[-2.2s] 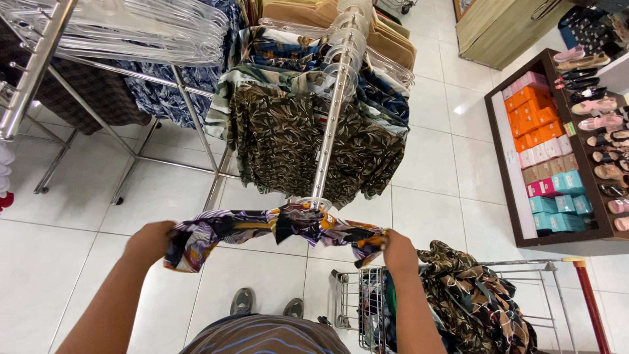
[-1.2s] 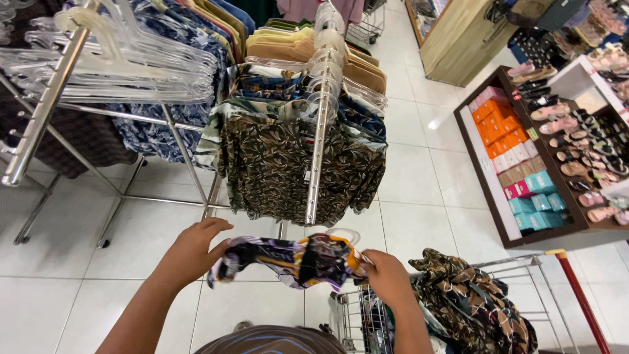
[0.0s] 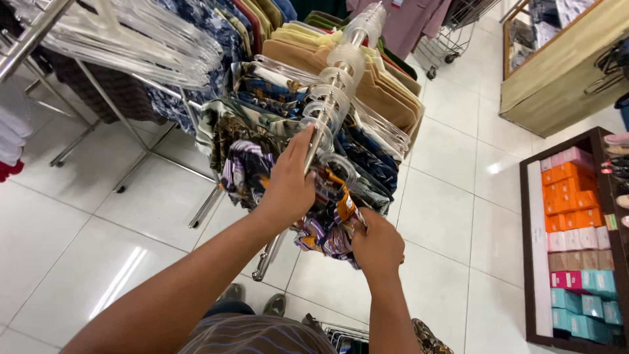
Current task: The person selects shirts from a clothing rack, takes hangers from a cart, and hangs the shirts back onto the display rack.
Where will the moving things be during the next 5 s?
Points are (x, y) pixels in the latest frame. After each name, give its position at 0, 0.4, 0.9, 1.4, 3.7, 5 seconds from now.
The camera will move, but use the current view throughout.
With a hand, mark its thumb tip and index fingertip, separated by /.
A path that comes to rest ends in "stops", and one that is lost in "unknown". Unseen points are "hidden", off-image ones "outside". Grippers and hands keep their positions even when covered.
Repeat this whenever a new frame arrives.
black, purple and orange patterned shirt: (319, 214) (310, 217) (293, 198) (276, 198) (284, 196) (284, 196)
left hand: (309, 173)/(312, 122) (312, 175)/(303, 130) (279, 169)/(273, 152) (203, 178)/(203, 169) (203, 227)/(209, 226) (349, 109)/(349, 96)
right hand: (356, 222)/(359, 211) (345, 195)/(346, 181) (341, 199)/(344, 190) (357, 213)/(366, 211) (335, 247)/(329, 240) (375, 141)/(377, 133)

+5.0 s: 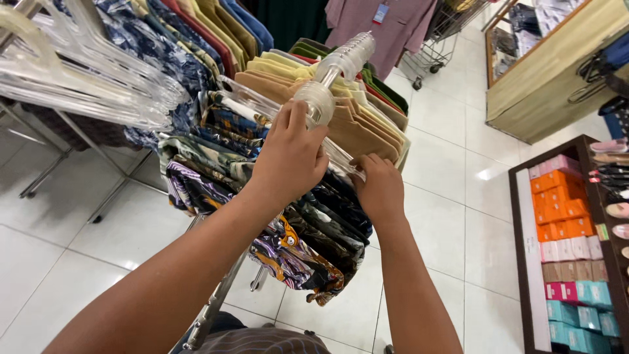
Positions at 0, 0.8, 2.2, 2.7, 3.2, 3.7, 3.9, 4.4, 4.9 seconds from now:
clear plastic hanger: (339, 157) (362, 183) outside outside (209, 330) stops
left hand: (319, 149)/(319, 135) (317, 145)/(319, 130) (119, 338)/(125, 327) (128, 318)/(129, 313) (178, 349)/(184, 348) outside outside outside outside
right hand: (352, 175)/(354, 168) (398, 218)/(402, 220) outside outside outside outside outside outside outside

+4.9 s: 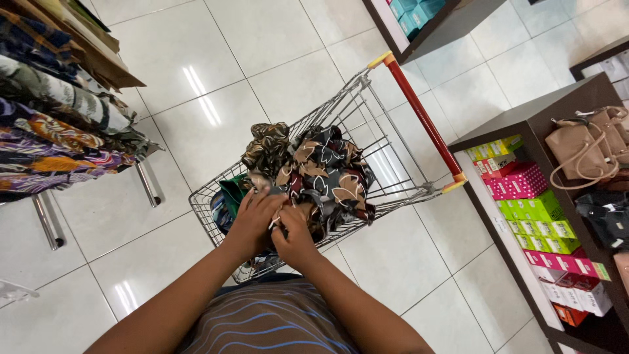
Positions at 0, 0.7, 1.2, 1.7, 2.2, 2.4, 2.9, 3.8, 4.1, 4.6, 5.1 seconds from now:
gray, tan and maroon leaf-print shirt: (316, 179) (192, 238) (77, 291) outside outside outside outside outside outside outside outside
left hand: (277, 223)/(283, 195) (105, 268)/(96, 258) outside outside outside outside outside outside outside outside outside
right hand: (274, 227)/(278, 231) (234, 248)/(250, 216) (43, 313)/(105, 286) outside outside (112, 260)/(104, 271) outside outside outside outside outside

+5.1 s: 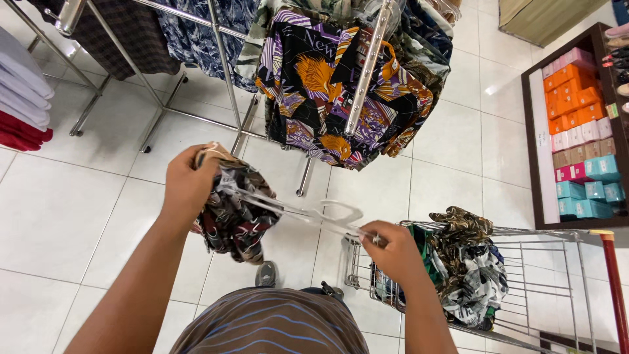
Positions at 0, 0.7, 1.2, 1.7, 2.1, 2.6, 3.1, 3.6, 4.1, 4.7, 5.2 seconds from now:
clear plastic hanger: (313, 216) (316, 198) (308, 196) (312, 195) (289, 206) (295, 200) (308, 187) (307, 203) (328, 221) (343, 248) (342, 246)
gray, tan and maroon leaf-print shirt: (236, 211) (282, 190) (274, 202) (275, 210) (284, 219) (292, 217) (299, 215) (296, 218) (308, 224) (303, 233) (309, 237)
left hand: (218, 158)/(219, 150) (305, 203)/(295, 178) (277, 185)/(276, 180) (267, 183)/(265, 175) (245, 197)/(244, 190) (247, 194)/(247, 187) (261, 200)/(266, 197) (248, 190)/(254, 187) (266, 201)/(272, 200) (275, 208)/(280, 211) (275, 216)/(281, 213)
right hand: (364, 240)/(356, 235) (340, 228)/(335, 223) (348, 220)/(358, 219) (330, 221)/(326, 213) (374, 207)/(369, 196) (372, 218)/(370, 211) (326, 238)/(325, 231) (369, 220)/(361, 210) (372, 239)/(358, 217) (343, 230)/(339, 221) (361, 209)/(352, 217)

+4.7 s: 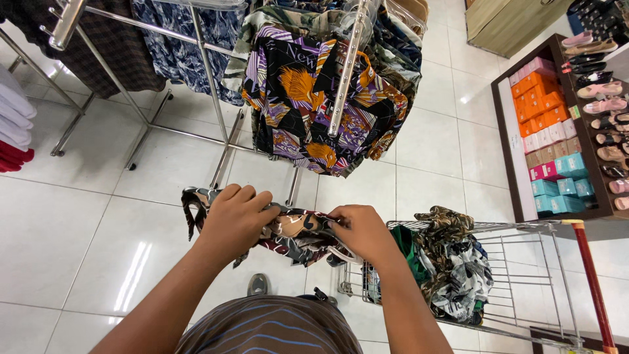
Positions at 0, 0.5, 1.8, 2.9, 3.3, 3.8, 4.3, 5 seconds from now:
clear plastic hanger: (332, 246) (331, 243) (331, 228) (319, 221) (319, 220) (308, 214) (316, 217) (323, 201)
gray, tan and maroon leaf-print shirt: (293, 234) (299, 237) (297, 233) (297, 233) (290, 229) (294, 233) (301, 237) (305, 226)
left hand: (265, 211)/(270, 214) (265, 219)/(271, 216) (255, 207)/(262, 210) (256, 207)/(257, 211) (250, 208)/(253, 214) (277, 212)/(274, 182) (272, 218)/(274, 193) (283, 220)/(282, 207)
right hand: (331, 228)/(327, 220) (347, 206)/(339, 215) (357, 235)/(352, 224) (345, 227)/(342, 215) (333, 238)/(341, 216) (352, 234)/(343, 221) (360, 233)/(351, 219) (360, 211)/(363, 209)

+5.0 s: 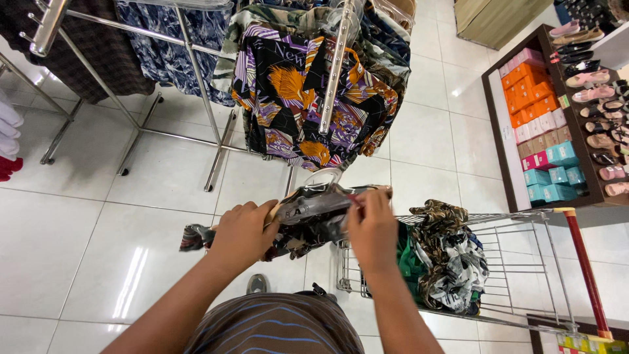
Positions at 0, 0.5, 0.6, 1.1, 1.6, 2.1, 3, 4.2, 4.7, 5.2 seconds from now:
clear plastic hanger: (316, 199) (310, 201) (311, 199) (305, 186) (316, 181) (310, 173) (304, 159) (312, 161) (323, 155) (318, 161)
gray, tan and maroon leaf-print shirt: (300, 224) (292, 218) (291, 217) (291, 208) (300, 208) (292, 201) (295, 194) (304, 191) (305, 197) (332, 183)
left hand: (278, 218)/(276, 206) (264, 213)/(271, 193) (262, 208)/(270, 187) (263, 198)/(265, 164) (259, 181)/(254, 183) (261, 184)/(243, 183) (269, 169)/(255, 173) (179, 185)/(191, 176) (237, 163)/(240, 150) (295, 164)/(294, 153)
right hand: (354, 207)/(356, 205) (348, 213)/(345, 192) (351, 211)/(343, 207) (340, 209)/(339, 206) (348, 199)/(347, 195) (342, 194)/(344, 191) (335, 179)/(339, 175) (405, 209)/(404, 211) (417, 211)/(417, 209) (403, 204)/(412, 199)

